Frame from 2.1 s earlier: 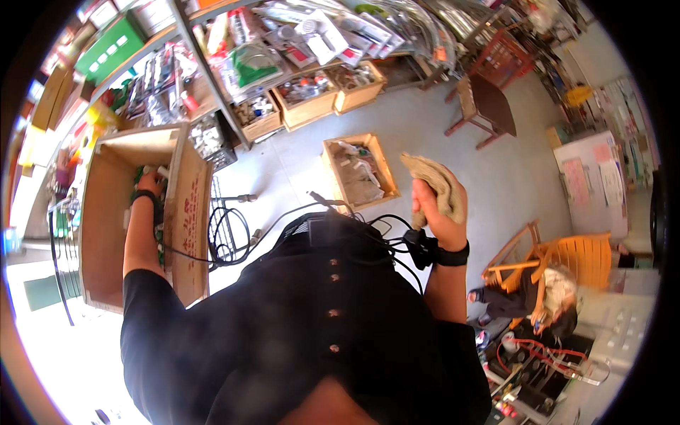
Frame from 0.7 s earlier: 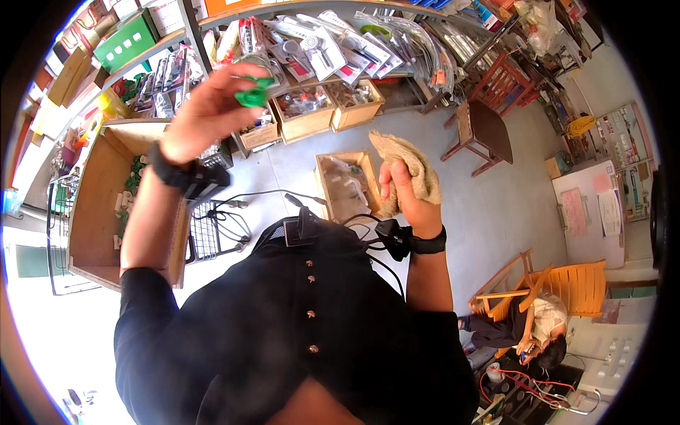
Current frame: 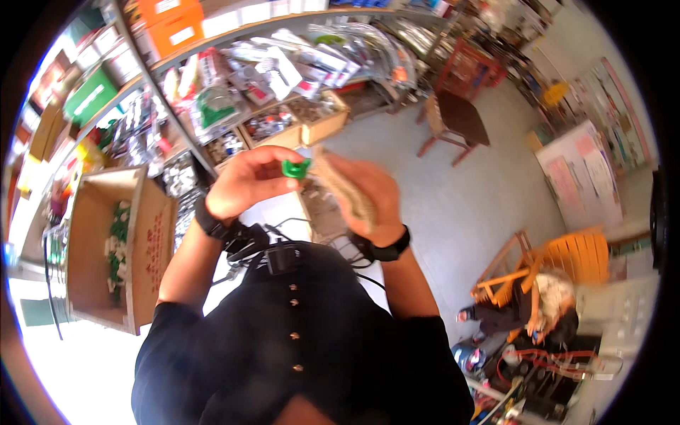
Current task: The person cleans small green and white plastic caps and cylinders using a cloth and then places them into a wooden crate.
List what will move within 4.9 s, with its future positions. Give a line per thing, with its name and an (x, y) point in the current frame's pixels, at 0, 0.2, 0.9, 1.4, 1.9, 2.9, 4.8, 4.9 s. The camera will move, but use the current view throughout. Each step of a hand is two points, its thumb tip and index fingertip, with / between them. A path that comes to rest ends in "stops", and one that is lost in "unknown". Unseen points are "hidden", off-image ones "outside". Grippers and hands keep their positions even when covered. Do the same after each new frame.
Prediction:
beige cloth: (344, 188) (307, 203) (311, 206) (311, 199) (326, 182) (316, 197) (328, 192) (311, 199)
green plastic cap: (295, 168) (303, 169) hidden hidden (272, 169) (279, 168) (283, 164) (275, 168)
left hand: (288, 184)/(298, 159) (285, 192)/(295, 165) (284, 198)/(294, 174) (277, 190)/(287, 167) (269, 177)/(277, 150) (273, 182)/(282, 159) (275, 176)/(287, 157) (271, 179)/(282, 160)
right hand: (329, 208)/(327, 157) (308, 216)/(296, 175) (311, 212)/(299, 179) (311, 209)/(300, 170) (329, 203)/(320, 154) (311, 215)/(301, 167) (323, 199)/(312, 165) (318, 200)/(302, 169)

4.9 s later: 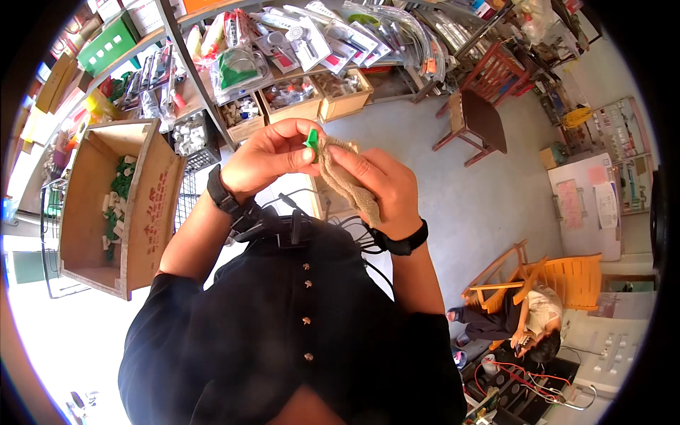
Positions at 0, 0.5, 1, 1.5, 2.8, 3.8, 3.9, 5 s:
beige cloth: (345, 181) (353, 168) (341, 177) (364, 167) (422, 118) (363, 137) (340, 143) (378, 148)
green plastic cap: (311, 140) (301, 150) (300, 144) (308, 143) (354, 114) (309, 115) (302, 118) (331, 122)
left hand: (306, 151)/(320, 133) (296, 161)/(305, 138) (295, 160)/(305, 132) (303, 149)/(309, 133) (356, 117)/(347, 107) (306, 123)/(304, 111) (297, 124)/(301, 109) (317, 109)/(337, 105)
right hand: (352, 182)/(343, 147) (351, 173)/(339, 137) (333, 193)/(329, 145) (362, 174)/(361, 141) (419, 127)/(421, 99) (355, 151)/(353, 113) (334, 156)/(333, 116) (370, 152)/(366, 117)

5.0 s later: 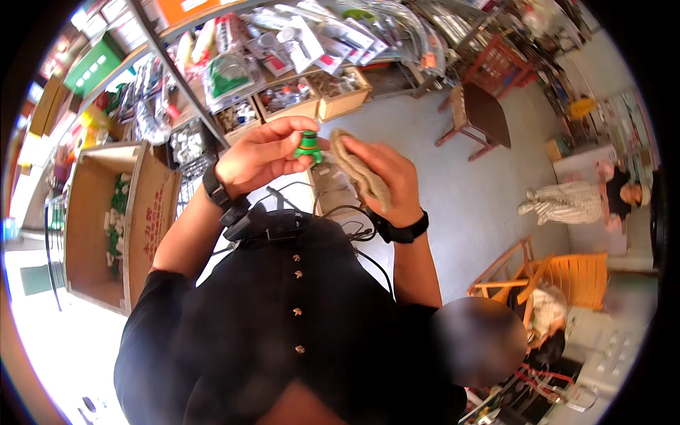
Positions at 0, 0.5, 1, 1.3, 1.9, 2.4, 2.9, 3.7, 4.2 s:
beige cloth: (360, 171) (337, 154) (332, 161) (389, 159) (346, 144) (312, 139) (328, 166) (320, 151) (302, 134)
green plastic cap: (308, 147) (293, 132) (299, 130) (336, 119) hidden hidden hidden hidden hidden
white plastic cylinder: hidden hidden hidden hidden hidden hidden hidden (81, 161) (203, 104)
left hand: (292, 134)/(314, 126) (276, 123)/(300, 115) (296, 127)/(316, 120) (324, 133)/(330, 108) (123, 127)/(130, 106) (111, 182)/(111, 176) (134, 188)/(134, 179) (114, 159)/(103, 152) (204, 133)/(203, 78)
right hand: (353, 175)/(345, 139) (329, 160)/(318, 123) (336, 163)/(322, 131) (387, 162)/(378, 131) (343, 143)/(329, 119) (311, 140)/(293, 115) (328, 169)/(313, 136) (321, 155)/(305, 126) (300, 141)/(275, 103)

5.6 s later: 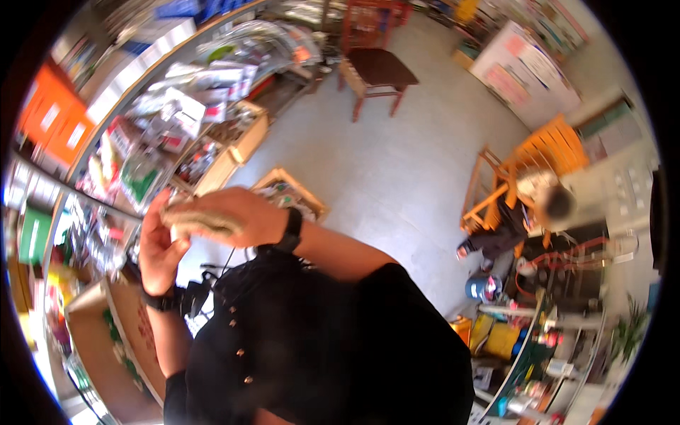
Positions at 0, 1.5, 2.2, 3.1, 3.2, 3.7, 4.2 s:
beige cloth: (202, 220) (268, 142) (259, 179) (217, 231) (216, 249) (225, 246) (226, 223)
white plastic cylinder: (178, 231) (242, 158) (229, 176) (189, 211) (188, 221) (192, 226) (185, 233)
left hand: (189, 244)/(167, 192) (249, 163)/(236, 144) (245, 198)/(223, 161) (211, 254)/(191, 200) (210, 254)/(190, 205) (210, 258)/(191, 211) (194, 236)/(183, 215)
right hand: (198, 237)/(174, 217) (266, 154)/(251, 131) (258, 188)/(238, 174) (213, 244)/(187, 226) (214, 255)/(186, 243) (221, 254)/(194, 242) (220, 232)/(201, 213)

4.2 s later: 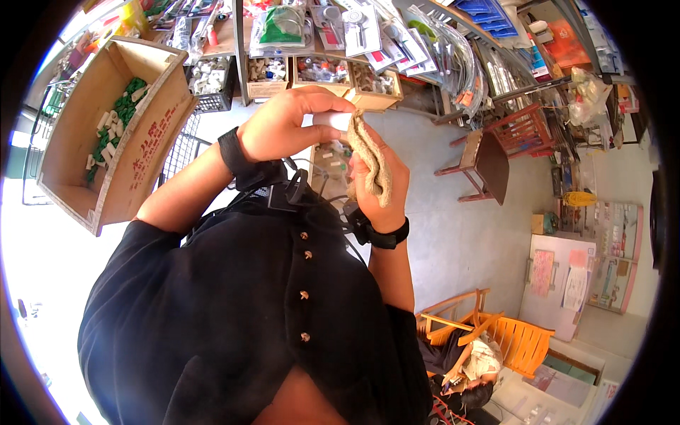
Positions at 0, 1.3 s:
beige cloth: (369, 156) (402, 170)
white plastic cylinder: (331, 120) (369, 123)
left hand: (334, 131)/(351, 109) (367, 133)/(380, 120)
right hand: (356, 155)/(361, 125) (384, 160)/(381, 146)

